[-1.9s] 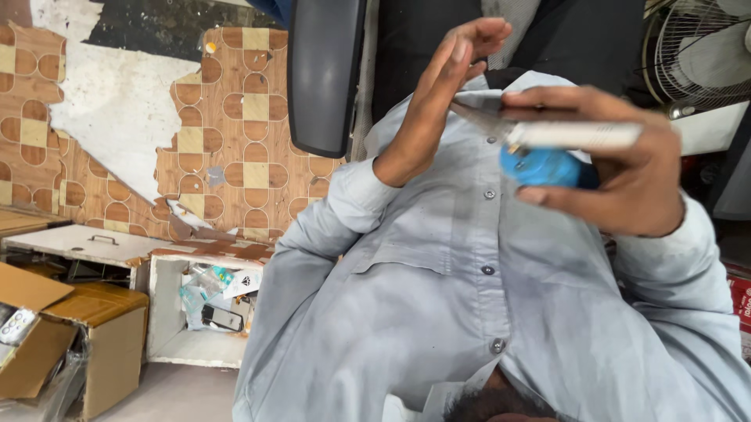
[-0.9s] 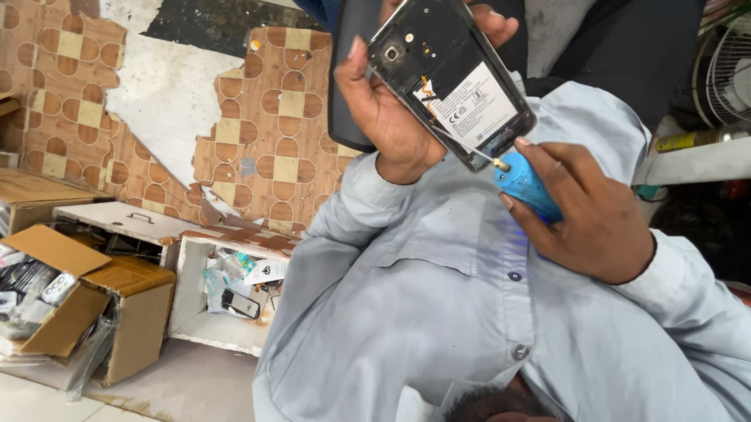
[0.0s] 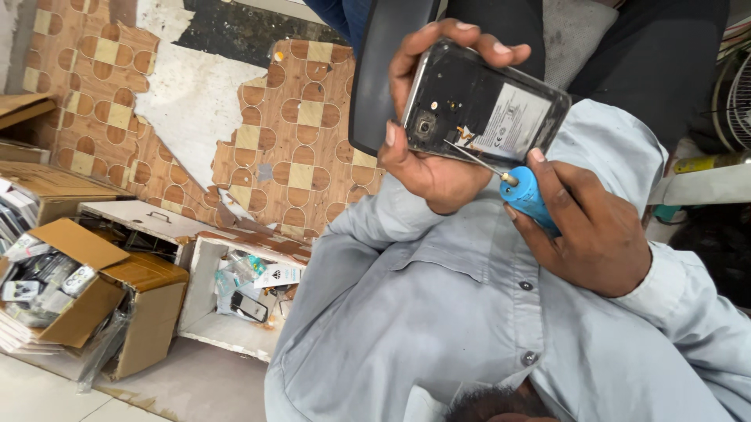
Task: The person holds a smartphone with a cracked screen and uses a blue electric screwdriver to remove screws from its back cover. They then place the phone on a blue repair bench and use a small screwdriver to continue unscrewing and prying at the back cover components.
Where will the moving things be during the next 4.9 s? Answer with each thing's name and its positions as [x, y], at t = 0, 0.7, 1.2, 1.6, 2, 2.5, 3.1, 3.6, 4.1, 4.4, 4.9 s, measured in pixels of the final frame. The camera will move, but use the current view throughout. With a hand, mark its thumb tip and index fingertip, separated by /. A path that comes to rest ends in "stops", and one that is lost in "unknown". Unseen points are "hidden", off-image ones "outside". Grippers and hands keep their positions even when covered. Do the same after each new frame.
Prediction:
black smartphone with exposed battery: [486, 108] [501, 125] [479, 95] [478, 99] [472, 99] [486, 109] [494, 125] [495, 126] [499, 113] [481, 108] [488, 120]
blue electric screwdriver: [534, 202] [529, 209] [526, 197] [524, 193] [519, 197] [518, 195] [518, 197] [517, 196] [516, 199] [519, 192] [517, 198]
left hand: [387, 129]/[439, 55] [388, 134]/[443, 48] [366, 73]/[444, 6] [372, 92]/[448, 31] [366, 120]/[420, 51] [388, 132]/[442, 61] [383, 143]/[464, 79] [364, 162]/[471, 67] [362, 147]/[471, 51] [340, 148]/[436, 48] [366, 153]/[449, 76]
right hand: [517, 210]/[534, 153] [507, 224]/[526, 170] [510, 210]/[529, 154] [508, 203]/[524, 148] [503, 205]/[518, 154] [503, 207]/[511, 157] [498, 211]/[508, 162] [500, 214]/[506, 161] [498, 219]/[501, 166] [501, 209]/[512, 153] [499, 212]/[509, 160]

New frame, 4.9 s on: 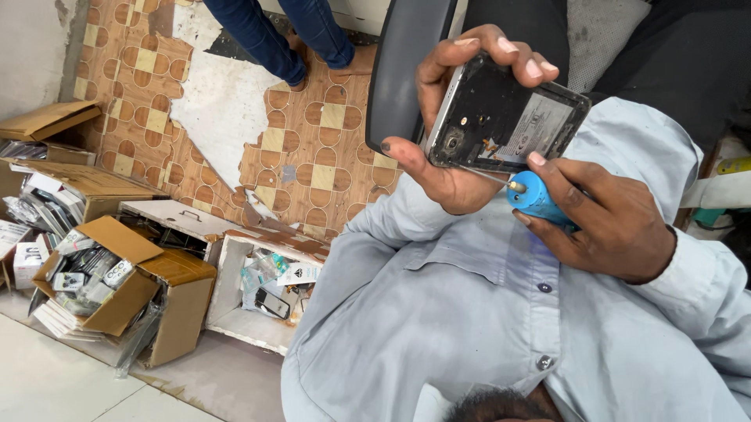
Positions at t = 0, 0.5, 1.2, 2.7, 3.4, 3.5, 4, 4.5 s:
black smartphone with exposed battery: [508, 117] [512, 123] [523, 121] [520, 129] [527, 129] [520, 126] [509, 176] [516, 179]
blue electric screwdriver: [542, 200] [543, 203] [550, 204] [542, 208] [538, 212] [546, 209] [658, 171] [686, 166]
left hand: [382, 154]/[466, 73] [390, 151]/[476, 69] [386, 154]/[492, 63] [386, 155]/[485, 76] [383, 171]/[496, 64] [375, 145]/[496, 53] [468, 72]/[572, 109] [503, 77]/[600, 130]
right hand: [523, 216]/[533, 161] [521, 220]/[528, 168] [527, 220]/[538, 160] [524, 225]/[530, 168] [519, 227]/[528, 169] [526, 229]/[537, 164] [644, 190]/[654, 122] [673, 183]/[685, 124]

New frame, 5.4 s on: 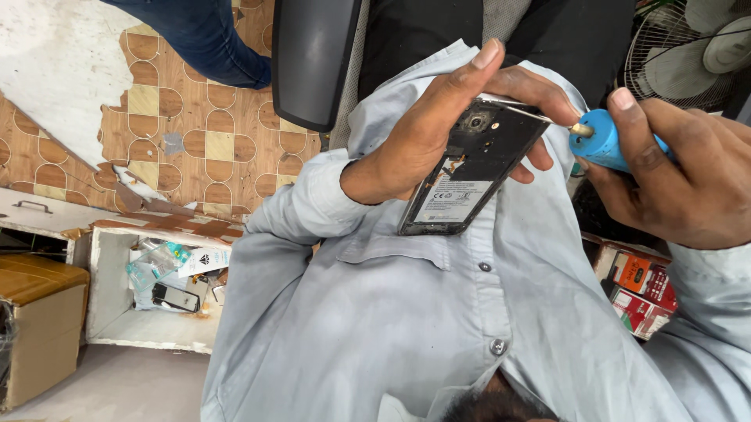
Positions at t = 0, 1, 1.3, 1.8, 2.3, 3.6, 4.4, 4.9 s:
black smartphone with exposed battery: [469, 168] [466, 126] [463, 110] [451, 113] [460, 118] [424, 67] [421, 37] [418, 29]
blue electric screwdriver: [613, 141] [550, 199] [496, 197] [479, 194] [478, 196] [477, 227] [476, 246] [476, 248]
left hand: [480, 45]/[558, 126] [380, 40]/[515, 37] [331, 107]/[463, 34] [324, 151]/[403, 65] [327, 154]/[421, 66] [327, 233]/[317, 119] [311, 234]/[277, 137] [322, 236]/[266, 130]
right hand: [597, 153]/[617, 97] [532, 215]/[553, 159] [480, 208]/[494, 151] [463, 212]/[469, 155] [466, 219]/[463, 160] [467, 259]/[435, 200] [476, 248]/[407, 237] [476, 241]/[407, 240]

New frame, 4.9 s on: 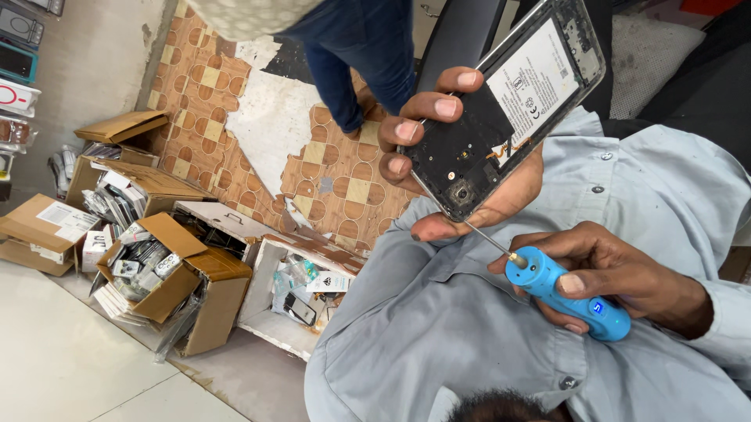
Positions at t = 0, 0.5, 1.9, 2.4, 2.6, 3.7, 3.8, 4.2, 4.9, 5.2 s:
black smartphone with exposed battery: [505, 108] [497, 109] [488, 114] [499, 114] [505, 113] [499, 101] [493, 106] [538, 131] [554, 143] [560, 146]
blue electric screwdriver: [566, 293] [565, 293] [572, 294] [566, 298] [564, 299] [577, 296] [599, 282] [587, 232] [581, 234] [576, 238]
left hand: [422, 245]/[397, 164] [421, 247]/[393, 173] [427, 249]/[394, 181] [426, 255]/[401, 187] [427, 254]/[399, 185] [422, 242]/[399, 151] [387, 232]/[400, 119] [376, 157]/[488, 63] [424, 139]/[516, 98] [437, 150]/[517, 100]
right hand: [562, 282]/[499, 276] [561, 280]/[497, 278] [567, 281]/[510, 270] [560, 287]/[504, 279] [558, 287]/[495, 285] [581, 282]/[511, 273] [589, 286]/[531, 246] [566, 247]/[580, 179] [566, 250]/[579, 189] [558, 258]/[566, 194]

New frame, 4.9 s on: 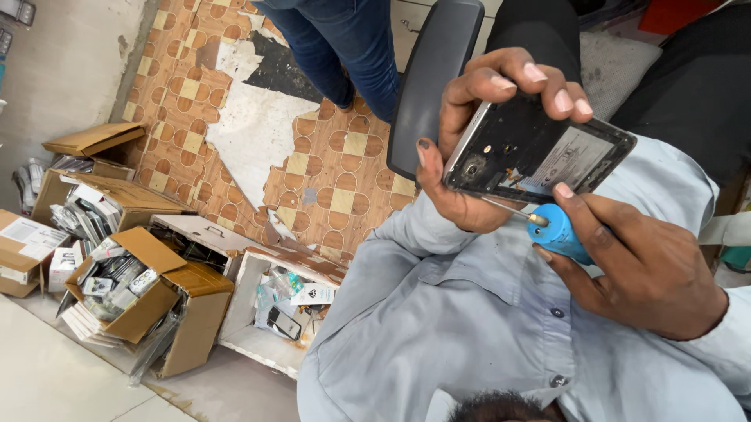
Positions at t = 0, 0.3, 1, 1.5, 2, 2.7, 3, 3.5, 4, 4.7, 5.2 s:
black smartphone with exposed battery: [537, 150] [544, 153] [539, 160] [547, 162] [545, 163] [544, 154] [545, 148] [541, 160] [520, 137] [486, 126] [484, 123]
blue electric screwdriver: [563, 236] [559, 240] [576, 241] [565, 243] [564, 239] [555, 239] [551, 244] [563, 232] [553, 267] [530, 284] [542, 296]
left hand: [416, 148]/[502, 109] [428, 158]/[503, 111] [420, 168]/[498, 119] [427, 164]/[504, 119] [415, 169]/[489, 119] [423, 187]/[461, 131] [418, 163]/[477, 113] [426, 171]/[485, 122] [420, 206]/[448, 135] [414, 257]/[387, 212] [411, 256]/[379, 213]
right hand: [550, 251]/[560, 193] [543, 260]/[549, 199] [562, 261]/[570, 197] [553, 265]/[556, 202] [551, 259]/[558, 199] [544, 251]/[549, 200] [540, 260]/[546, 206] [550, 245]/[555, 194] [535, 290]/[529, 219] [528, 312]/[488, 261] [535, 299]/[485, 275]

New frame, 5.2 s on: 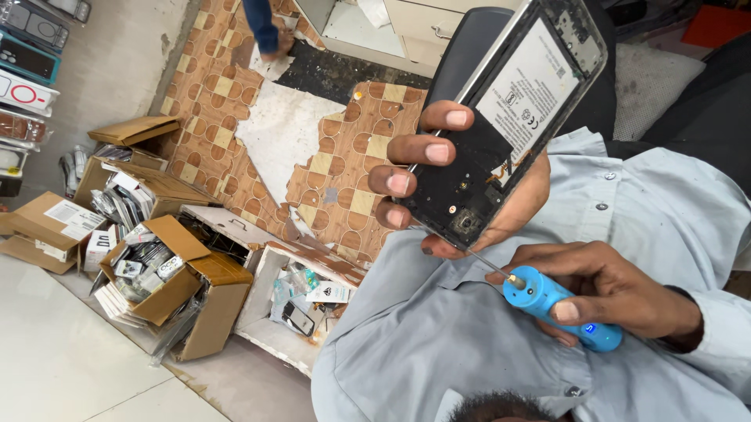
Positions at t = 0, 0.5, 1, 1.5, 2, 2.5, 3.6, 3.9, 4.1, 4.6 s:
black smartphone with exposed battery: [507, 127] [500, 120] [506, 126] [521, 124] [525, 118] [547, 152] [553, 153] [564, 146] [558, 137] [580, 186]
blue electric screwdriver: [561, 308] [562, 311] [560, 311] [556, 322] [628, 242] [588, 223] [594, 237] [742, 199] outside outside
left hand: [426, 257]/[396, 212] [432, 254]/[400, 208] [443, 259]/[408, 215] [458, 250]/[420, 203] [398, 132]/[461, 67] [411, 155]/[487, 101] [421, 160]/[479, 85] [461, 67]/[570, 70] [482, 34]/[587, 39] [529, 37]/[655, 89]
right hand: [553, 310]/[502, 282] [562, 299]/[494, 294] [563, 303]/[493, 295] [556, 316]/[487, 310] [595, 259]/[619, 187] [573, 240]/[582, 187] [575, 254]/[588, 191] [702, 202]/outside [743, 207]/outside outside

